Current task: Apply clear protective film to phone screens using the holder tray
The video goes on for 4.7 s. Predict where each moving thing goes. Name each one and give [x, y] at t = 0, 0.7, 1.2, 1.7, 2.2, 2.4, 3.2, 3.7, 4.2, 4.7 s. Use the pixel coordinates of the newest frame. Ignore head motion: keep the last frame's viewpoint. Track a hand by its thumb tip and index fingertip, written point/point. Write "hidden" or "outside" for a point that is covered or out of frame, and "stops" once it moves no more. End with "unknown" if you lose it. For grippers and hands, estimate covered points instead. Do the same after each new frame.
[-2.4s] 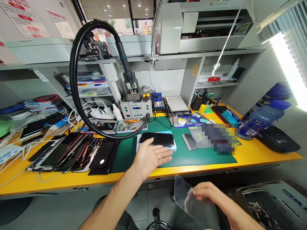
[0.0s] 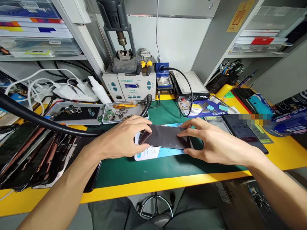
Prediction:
clear protective film sheet: [165, 137] [164, 137] [165, 136] [164, 136] [158, 138] stops
dark gray scraper card: hidden hidden hidden hidden hidden [211, 137] [164, 143] [172, 141] [161, 148] [149, 147]
left hand: [147, 146]/[150, 135] [149, 145]/[151, 133] [149, 143]/[152, 133] [149, 148]/[154, 137] [156, 160]/[163, 143] [160, 164]/[163, 148] [160, 172]/[167, 153] [160, 170]/[167, 152] [163, 172]/[170, 153] [172, 179]/[177, 160]
right hand: [187, 149]/[178, 136] [187, 148]/[178, 135] [186, 146]/[178, 133] [186, 144]/[178, 132] [181, 152]/[179, 136] [208, 141]/[209, 131] [171, 146]/[168, 147] [181, 138]/[178, 139] [173, 142]/[167, 142] [164, 143]/[163, 146]

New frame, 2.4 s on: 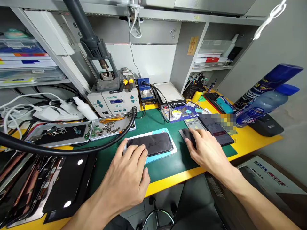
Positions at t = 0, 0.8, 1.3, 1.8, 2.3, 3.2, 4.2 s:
dark gray scraper card: [186, 136] [151, 144] [158, 141] [149, 147] [139, 148] [134, 153] [137, 151]
left hand: [147, 167]/[150, 153] [148, 176]/[153, 157] [149, 174]/[153, 156] [152, 176]/[156, 157] [161, 180]/[163, 162] [164, 183]/[164, 164] [187, 176]/[179, 154]
right hand: [187, 140]/[188, 132] [156, 150]/[154, 152] [163, 142]/[161, 143] [157, 146]/[153, 147] [150, 148]/[150, 151] [143, 147]/[143, 150] [137, 147]/[135, 147]

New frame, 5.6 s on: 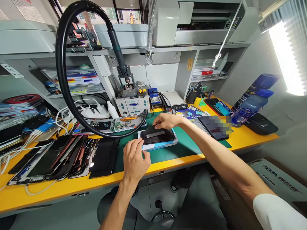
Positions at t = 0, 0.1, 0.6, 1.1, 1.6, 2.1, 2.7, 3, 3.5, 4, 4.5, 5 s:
dark gray scraper card: [154, 132] [157, 135] [162, 135] [176, 133] [169, 134] [170, 135] [176, 127] [185, 126] [184, 130] [183, 134] [182, 139] [182, 139]
left hand: [143, 150]/[145, 141] [143, 151]/[145, 141] [146, 152]/[149, 141] [150, 153]/[155, 143] [163, 156]/[166, 144] stops
right hand: [157, 131]/[155, 132] [158, 131]/[156, 133] [164, 133]/[158, 131] [174, 130]/[172, 131] [171, 138]/[168, 140] [178, 135]/[172, 136] [182, 128]/[178, 128] [187, 122]/[185, 122] [174, 128]/[168, 125] [171, 128]/[165, 126] [169, 127]/[165, 125] [169, 127]/[166, 124]

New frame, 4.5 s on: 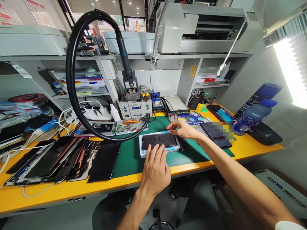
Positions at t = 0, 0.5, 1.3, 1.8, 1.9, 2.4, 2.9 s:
black phone screen: [159, 141] [159, 141] [159, 141] [159, 142] [158, 142] [161, 139] [87, 165]
clear protective film sheet: [159, 140] [160, 139] [165, 140] [164, 207] [164, 219] outside hidden
left hand: [165, 163]/[167, 150] [166, 162]/[168, 150] [154, 149]/[154, 131] outside/[147, 191] outside/[149, 200] outside/[147, 218] outside
right hand: [171, 132]/[167, 130] [171, 132]/[169, 129] [176, 132]/[173, 130] [168, 153]/[162, 136] [168, 152]/[160, 137] [167, 146]/[162, 135] [88, 181]/[94, 160]

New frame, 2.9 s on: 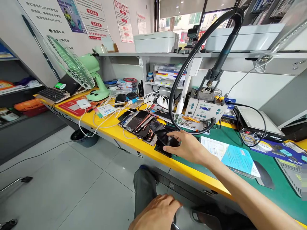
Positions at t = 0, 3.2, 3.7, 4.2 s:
black phone screen: [166, 137] [169, 130] [173, 133] [149, 131]
left hand: outside/[184, 211] [168, 137]/[162, 141] [173, 140]/[163, 147] [152, 127]/[147, 125]

